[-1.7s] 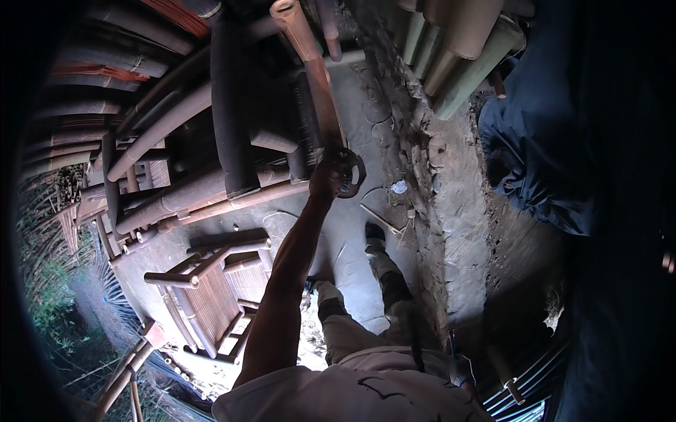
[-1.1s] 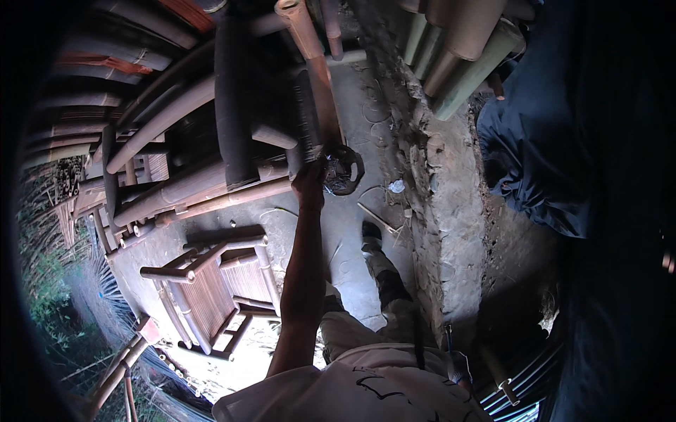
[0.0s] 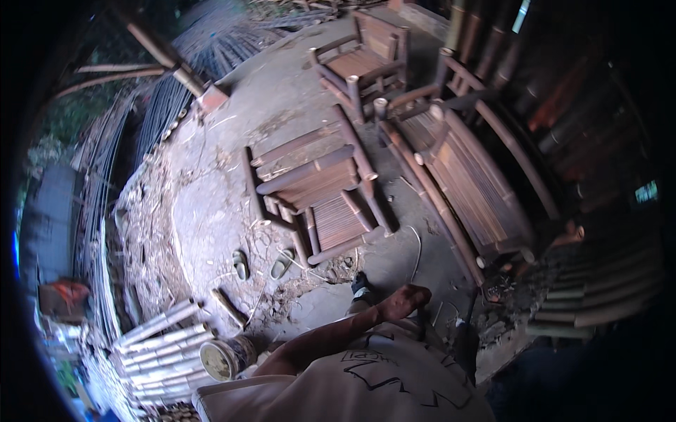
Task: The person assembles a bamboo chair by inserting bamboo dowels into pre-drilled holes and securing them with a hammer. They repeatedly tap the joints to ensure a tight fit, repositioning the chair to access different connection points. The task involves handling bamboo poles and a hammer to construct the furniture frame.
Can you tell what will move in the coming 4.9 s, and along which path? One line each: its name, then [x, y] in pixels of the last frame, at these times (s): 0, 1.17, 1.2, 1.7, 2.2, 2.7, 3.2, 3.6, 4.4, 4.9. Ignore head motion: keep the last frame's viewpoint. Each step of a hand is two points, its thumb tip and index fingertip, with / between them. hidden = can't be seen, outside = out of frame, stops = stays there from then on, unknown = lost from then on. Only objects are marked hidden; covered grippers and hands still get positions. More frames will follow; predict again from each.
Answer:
claw hammer with blue handle: [468, 308] [422, 251] [423, 252] [392, 248] [397, 252] [392, 248] [404, 256] [416, 229] [395, 167] [378, 109]
left hand: [425, 301]/[423, 303] [428, 280]/[435, 272] [423, 276]/[432, 271] [346, 270]/[350, 270] [338, 280]/[336, 281] [344, 269]/[344, 270] [407, 283]/[404, 280] [415, 267]/[416, 259] [392, 218]/[399, 207] [355, 168]/[356, 169]
right hand: [460, 326]/[457, 333] [431, 277]/[435, 277] [429, 277]/[434, 277] [398, 268]/[397, 265] [399, 273]/[398, 270] [397, 266]/[397, 265] [412, 278]/[415, 282] [428, 257]/[432, 262] [407, 201]/[411, 208] [395, 125]/[393, 127]

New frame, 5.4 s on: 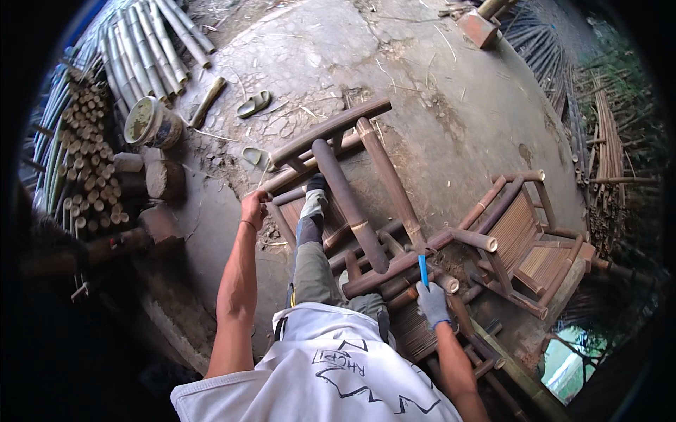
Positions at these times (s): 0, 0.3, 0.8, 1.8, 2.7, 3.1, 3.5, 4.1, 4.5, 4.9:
claw hammer with blue handle: [424, 267] [418, 251] [387, 236] [387, 236] [421, 293] [381, 302] [383, 301] [389, 312] [428, 306] [435, 278]
bamboo armchair: [343, 200] [343, 200] [350, 202] [341, 188] [368, 203] [364, 206] [367, 208] [372, 210] [383, 215] [383, 215]
left hand: [264, 192]/[268, 194] [270, 152]/[268, 157] [288, 148]/[286, 148] [286, 146]/[285, 145] [344, 233]/[341, 230] [376, 237]/[375, 234] [376, 240]/[376, 236] [377, 241]/[379, 237] [409, 251]/[410, 245] [416, 250]/[419, 239]
right hand: [422, 283]/[423, 295] [401, 257]/[396, 268] [371, 127]/[374, 129] [372, 104]/[376, 98] [395, 293]/[390, 296] [363, 309]/[363, 310] [365, 311]/[367, 307] [366, 317]/[367, 316] [398, 316]/[409, 315] [412, 291]/[416, 290]

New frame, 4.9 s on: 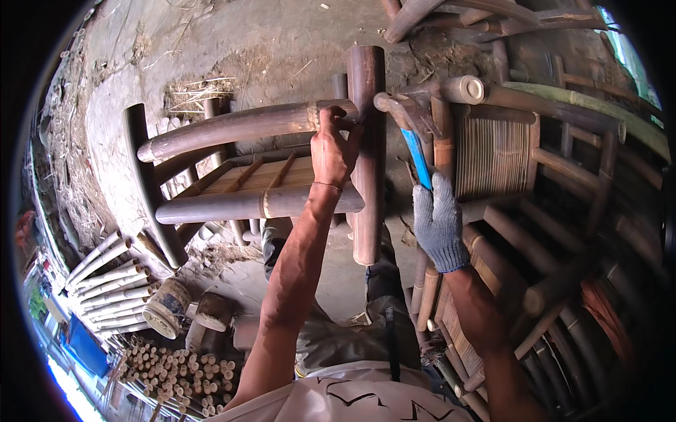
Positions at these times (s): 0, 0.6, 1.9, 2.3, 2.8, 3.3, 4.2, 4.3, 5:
claw hammer with blue handle: [415, 151] [442, 138] [478, 139] [442, 143] [415, 169] [431, 150] [429, 150] [417, 165] [394, 245]
left hand: [358, 126]/[340, 111] [373, 134]/[368, 131] [358, 113]/[354, 108] [361, 117]/[359, 111] [366, 118]/[362, 111] [339, 177]/[333, 175] [334, 178]/[331, 181] [335, 177]/[332, 181] [413, 273]/[402, 266]
right hand: [420, 188]/[423, 176] [435, 177]/[432, 168] [456, 176]/[449, 169] [432, 183]/[428, 174] [415, 185]/[421, 183] [418, 181]/[423, 181] [414, 168]/[425, 174] [416, 173]/[428, 178] [399, 286]/[403, 280]

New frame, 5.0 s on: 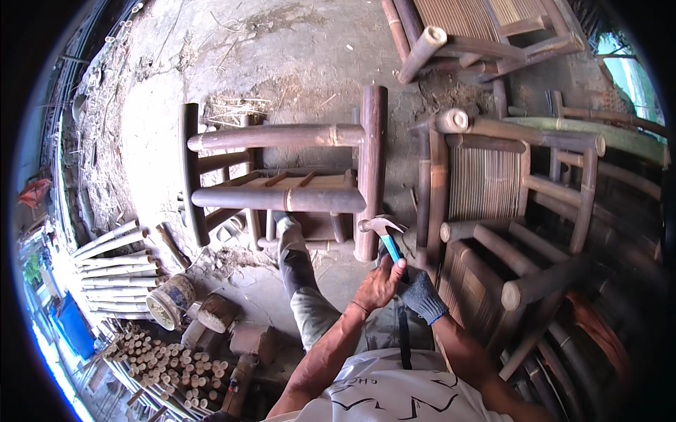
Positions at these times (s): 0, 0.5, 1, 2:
claw hammer with blue handle: [390, 246] [402, 263] [413, 285] [413, 229]
left hand: [402, 259]/[395, 260] [380, 294]/[382, 290] [368, 280]/[378, 291] [365, 209]/[361, 205]
right hand: [390, 275]/[395, 273] [391, 294]/[391, 298] [394, 306]/[393, 316] [406, 253]/[405, 249]

